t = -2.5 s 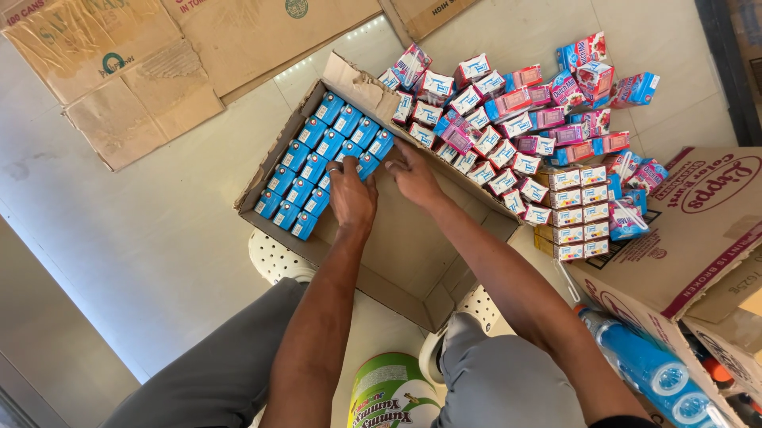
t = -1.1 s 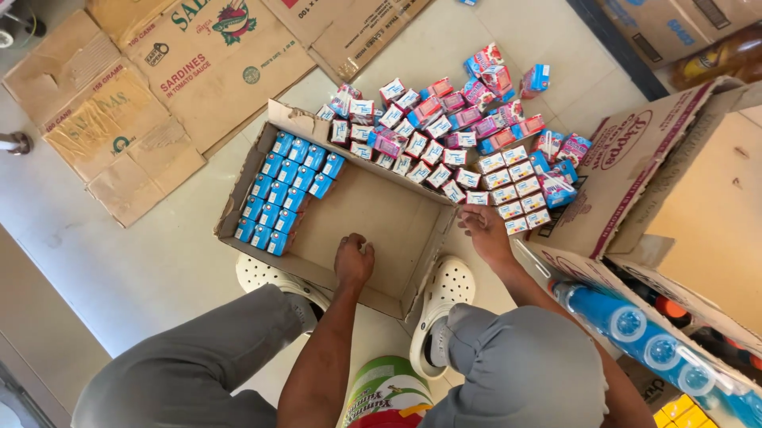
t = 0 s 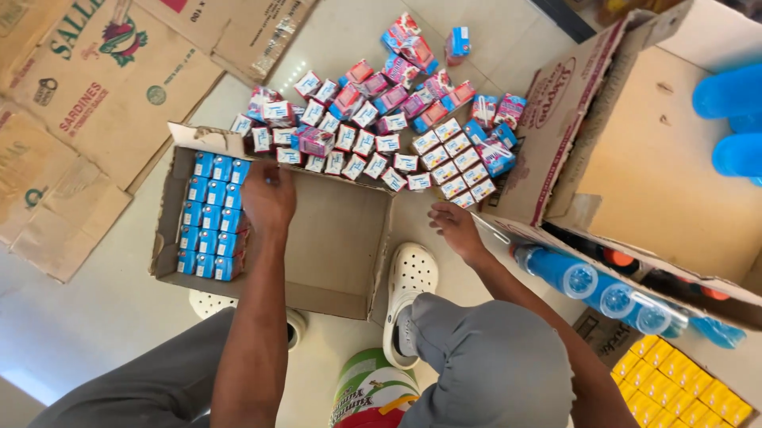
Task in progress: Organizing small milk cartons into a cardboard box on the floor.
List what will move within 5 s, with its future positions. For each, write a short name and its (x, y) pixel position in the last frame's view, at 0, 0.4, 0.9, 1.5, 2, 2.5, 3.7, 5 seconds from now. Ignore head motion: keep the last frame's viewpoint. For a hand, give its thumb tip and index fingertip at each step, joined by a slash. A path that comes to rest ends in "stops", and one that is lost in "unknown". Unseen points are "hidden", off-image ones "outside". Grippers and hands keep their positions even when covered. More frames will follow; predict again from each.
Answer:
pink milk carton with blue top: (419, 182) (424, 180) (414, 193) (421, 199) (417, 209) (329, 204) (214, 228) (207, 231)
left hand: (289, 166)/(279, 169) (416, 191)/(415, 180) (421, 221)/(419, 200) (425, 210)/(425, 199) (408, 213)/(405, 187) (312, 218)/(304, 196) (219, 240)/(200, 230) (227, 242)/(209, 232)
right hand: (435, 214)/(433, 208) (433, 204)/(429, 197) (435, 201)/(417, 201) (428, 219)/(417, 214) (432, 222)/(427, 203) (364, 204)/(351, 200) (241, 229)/(242, 219) (239, 210)/(247, 216)

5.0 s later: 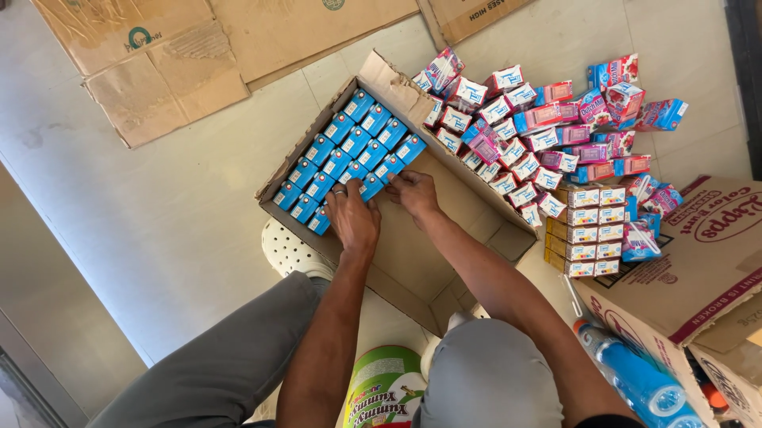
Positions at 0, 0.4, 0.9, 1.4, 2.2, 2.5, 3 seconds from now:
open cardboard box: (395, 196) (395, 196) (395, 196) (413, 202) (398, 200) stops
left hand: (370, 203)/(360, 184) (372, 200)/(360, 184) (373, 190)/(344, 170) (290, 186)/(288, 178) (407, 198)/(407, 175) (378, 191)/(390, 160) (377, 188)/(386, 159)
right hand: (390, 173)/(389, 181) (386, 176)/(394, 177) (481, 239)/(529, 218) (510, 267)/(527, 236) (504, 223)/(535, 193) stops

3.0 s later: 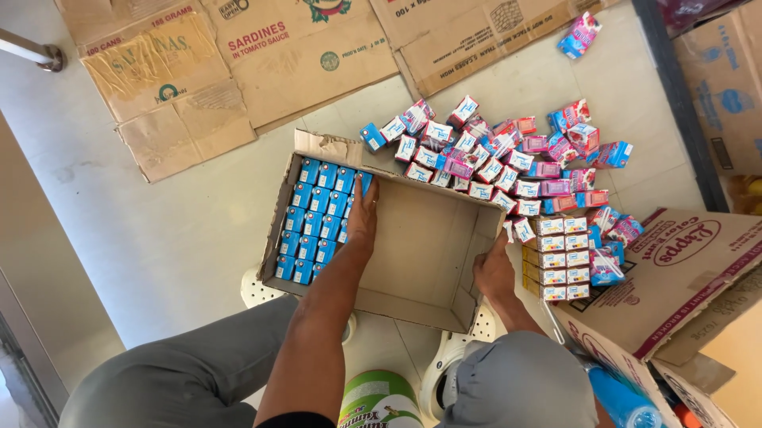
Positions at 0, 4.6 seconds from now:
open cardboard box: (385, 234) (620, 341)
left hand: (364, 226)/(373, 200) (477, 292)/(471, 248)
right hand: (482, 259)/(506, 231) (693, 396)/(654, 376)

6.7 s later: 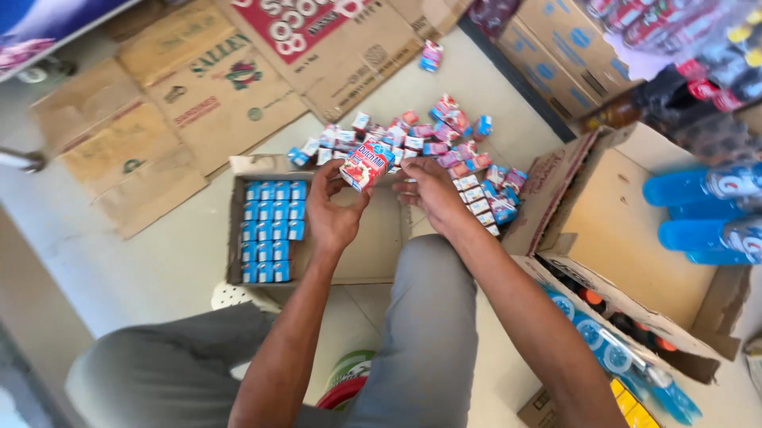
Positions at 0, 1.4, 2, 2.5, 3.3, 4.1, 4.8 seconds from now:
red milk carton with blue top: (367, 164) (296, 256) (287, 264) stops
left hand: (370, 193)/(343, 162) (289, 268)/(281, 263) (288, 272)/(279, 260) (282, 269)/(273, 264) (287, 269)/(281, 265) stops
right hand: (406, 165)/(402, 165) (304, 256)/(302, 248) (287, 257)/(284, 253) (280, 259)/(273, 251) (282, 262)/(283, 250) (280, 261)/(287, 244) (284, 257)/(284, 237)

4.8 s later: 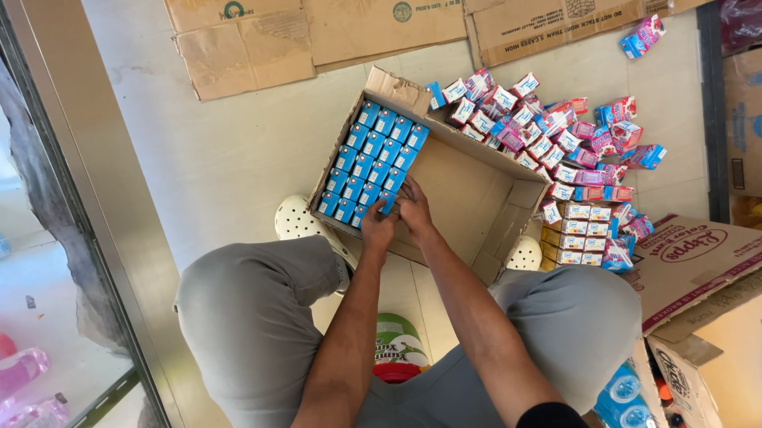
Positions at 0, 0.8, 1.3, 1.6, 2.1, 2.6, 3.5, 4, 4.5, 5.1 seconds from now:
open cardboard box: (429, 178) (426, 184) (424, 184) (428, 192) (420, 191) (408, 190) (406, 169) stops
red milk carton with blue top: (386, 201) (367, 189) stops
pink milk carton with blue top: (551, 212) (551, 212) (551, 212) (551, 212) (551, 212) (551, 212) (574, 222) (516, 208) (404, 207) (364, 198)
left hand: (398, 215)/(386, 202) (393, 213)/(383, 205) (433, 239)/(424, 230) (441, 239)/(434, 233) (526, 225)/(526, 216) (554, 222)/(554, 210) (573, 229)/(566, 226) (517, 226)/(502, 180) (405, 224)/(400, 190) (357, 212)/(345, 194)
right hand: (398, 198)/(403, 173) (448, 186)/(465, 177) (504, 227)/(526, 227) (508, 233)/(523, 226) (536, 230)/(540, 228) (568, 237)/(558, 226) (581, 237)/(562, 244) (550, 215)/(529, 224) (432, 202)/(422, 209) (380, 195)/(374, 201)

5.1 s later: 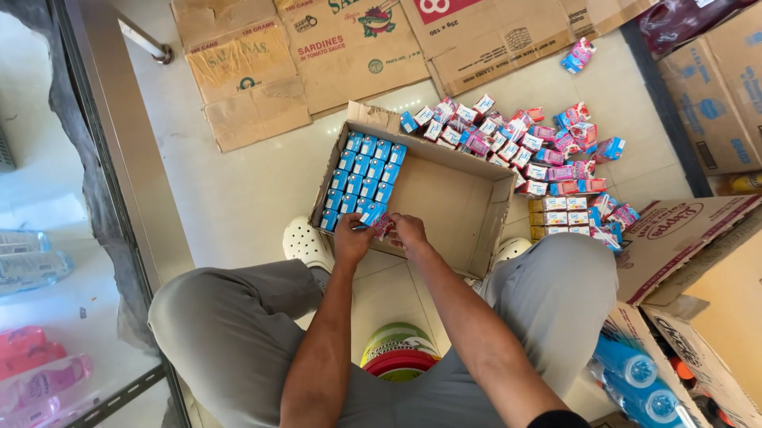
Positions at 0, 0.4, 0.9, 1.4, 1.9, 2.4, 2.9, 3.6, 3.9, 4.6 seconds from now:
left hand: (372, 229)/(361, 216) (375, 232)/(357, 223) (372, 231)/(360, 229) (365, 232)/(357, 229) (366, 234)/(357, 231) (362, 231)/(358, 233) (362, 233)/(358, 234) (362, 234)/(359, 232) (361, 233)/(359, 233) (370, 226)/(360, 225)
right hand: (391, 213)/(387, 220) (382, 215)/(378, 219) (378, 217)/(373, 220) (373, 219)/(369, 218) (373, 224)/(379, 223) (373, 225)/(378, 219) (373, 226)/(379, 220) (374, 221)/(381, 217) (374, 220)/(376, 211) (378, 216)/(400, 209)

